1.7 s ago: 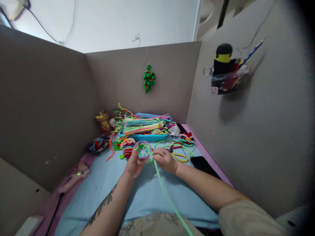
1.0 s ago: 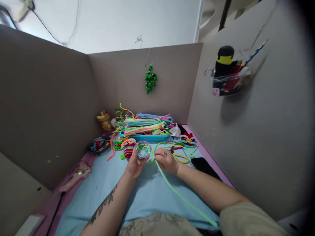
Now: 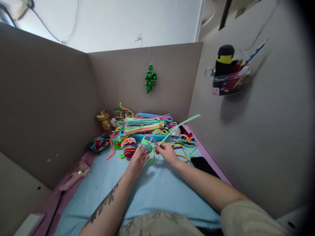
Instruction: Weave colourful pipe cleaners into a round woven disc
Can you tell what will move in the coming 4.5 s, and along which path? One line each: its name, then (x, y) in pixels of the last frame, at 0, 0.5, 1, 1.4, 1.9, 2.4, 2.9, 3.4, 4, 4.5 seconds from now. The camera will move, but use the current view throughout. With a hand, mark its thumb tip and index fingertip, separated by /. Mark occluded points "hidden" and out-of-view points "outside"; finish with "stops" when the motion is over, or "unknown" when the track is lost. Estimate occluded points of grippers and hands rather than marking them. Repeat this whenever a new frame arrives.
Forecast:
light green pipe cleaner: (176, 127) (169, 142) (162, 141) (167, 137) (176, 141) (176, 140) (177, 140) (182, 154) (189, 166) (188, 160)
left hand: (141, 148)/(145, 144) (145, 150)/(144, 144) (145, 151)/(144, 146) (143, 150)/(140, 145) (142, 150)/(137, 144) (141, 149)/(136, 144) (142, 150)/(136, 144) (146, 152)/(139, 144) (146, 152)/(139, 143) (147, 154)/(142, 143)
right hand: (155, 146)/(155, 150) (155, 145)/(156, 148) (155, 145)/(158, 146) (157, 144)/(159, 145) (155, 146)/(159, 148) (155, 145)/(159, 147) (155, 146)/(159, 148) (151, 154)/(152, 153) (153, 152)/(154, 150) (154, 154)/(153, 153)

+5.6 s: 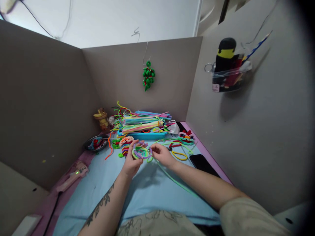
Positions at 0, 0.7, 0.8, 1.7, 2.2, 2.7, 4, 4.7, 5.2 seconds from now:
round woven pipe cleaner disc: (142, 152) (143, 151) (143, 151) (147, 152) (147, 149) (147, 150) (148, 144) (145, 151) (146, 152)
light green pipe cleaner: (175, 180) (171, 179) (172, 178) (173, 182) (174, 181) (174, 183) (173, 185) (163, 140) (157, 136)
left hand: (143, 160)/(137, 141) (143, 158)/(138, 140) (143, 157)/(138, 140) (142, 156)/(144, 141) (141, 150)/(148, 147) (140, 150)/(146, 147) (146, 151)/(145, 142) (149, 154)/(143, 144) (151, 157)/(147, 145)
right hand: (149, 152)/(149, 151) (148, 154)/(150, 151) (151, 150)/(152, 145) (154, 156)/(146, 152) (156, 152)/(149, 151) (155, 155)/(150, 155) (151, 149)/(151, 150) (150, 152)/(150, 151) (150, 154)/(152, 154)

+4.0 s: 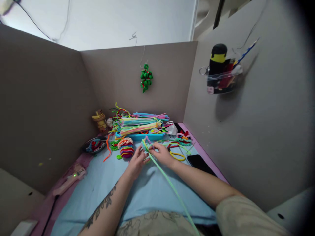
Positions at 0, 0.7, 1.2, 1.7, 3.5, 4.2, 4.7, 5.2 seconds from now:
round woven pipe cleaner disc: (146, 146) (143, 152) (145, 154) (144, 151) (144, 155) (142, 153) (147, 156) (148, 156)
light green pipe cleaner: (171, 186) (161, 141) (155, 138) (156, 138) (149, 128) (151, 130) (165, 136) (158, 137)
left hand: (145, 152)/(143, 143) (148, 155)/(142, 145) (150, 158)/(145, 146) (142, 152)/(141, 144) (141, 150)/(143, 147) (139, 149)/(141, 145) (146, 152)/(145, 147) (142, 149)/(143, 146)

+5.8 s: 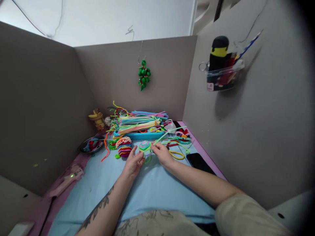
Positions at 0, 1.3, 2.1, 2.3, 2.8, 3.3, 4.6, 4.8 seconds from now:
round woven pipe cleaner disc: (145, 148) (138, 145) (142, 146) (143, 146) (138, 145) (145, 149) (142, 147) (142, 146)
light green pipe cleaner: (166, 133) (158, 135) (155, 140) (149, 153) (145, 148) (142, 152) (157, 161) (158, 161)
left hand: (144, 153)/(138, 146) (138, 150)/(134, 147) (141, 151)/(136, 144) (142, 152)/(137, 144) (137, 149)/(132, 143) (146, 154)/(139, 147) (143, 152)/(135, 144) (143, 152)/(136, 145)
right hand: (151, 145)/(154, 151) (160, 136)/(159, 137) (156, 140)/(159, 141) (151, 150)/(154, 147) (154, 148)/(154, 141) (144, 165)/(143, 165) (147, 150)/(149, 150) (147, 150)/(149, 149)

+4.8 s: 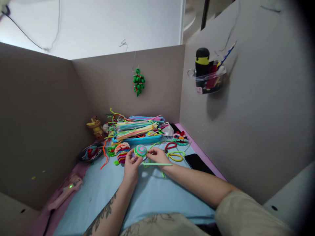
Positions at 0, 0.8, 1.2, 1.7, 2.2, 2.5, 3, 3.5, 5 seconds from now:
light green pipe cleaner: (157, 165) (154, 155) (151, 155) (161, 137) (157, 141) (151, 141) (150, 143) (150, 144) (144, 158)
left hand: (142, 157)/(134, 150) (143, 158)/(136, 150) (138, 155)/(132, 151) (135, 154)/(131, 152) (137, 155)/(133, 150) (141, 157)/(136, 149) (143, 158)/(139, 150) (143, 160)/(141, 151) (145, 159)/(139, 157)
right hand: (146, 155)/(148, 154) (146, 155)/(148, 157) (144, 163)/(144, 154) (161, 134)/(159, 136) (146, 162)/(145, 147) (147, 154)/(146, 152) (148, 153)/(149, 154) (150, 150)/(150, 148) (146, 160)/(146, 159)

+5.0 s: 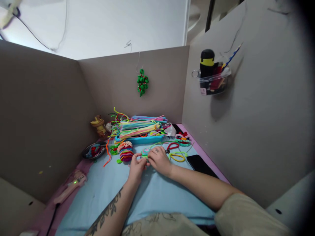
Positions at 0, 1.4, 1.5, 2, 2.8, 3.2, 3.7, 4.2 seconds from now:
light green pipe cleaner: (146, 157) (147, 160) (147, 159) (149, 156) (153, 145) (153, 145) (153, 146) (154, 151)
left hand: (148, 158)/(141, 156) (148, 158)/(141, 158) (147, 158)/(140, 158) (146, 156)/(139, 156) (141, 154)/(135, 155) (141, 154)/(136, 156) (145, 156)/(139, 155) (146, 157)/(139, 155)
right hand: (149, 159)/(148, 158) (149, 161)/(150, 161) (150, 160)/(150, 161) (151, 157)/(150, 157) (158, 145)/(156, 145) (159, 145)/(156, 145) (157, 144)/(156, 144) (154, 150)/(155, 148)

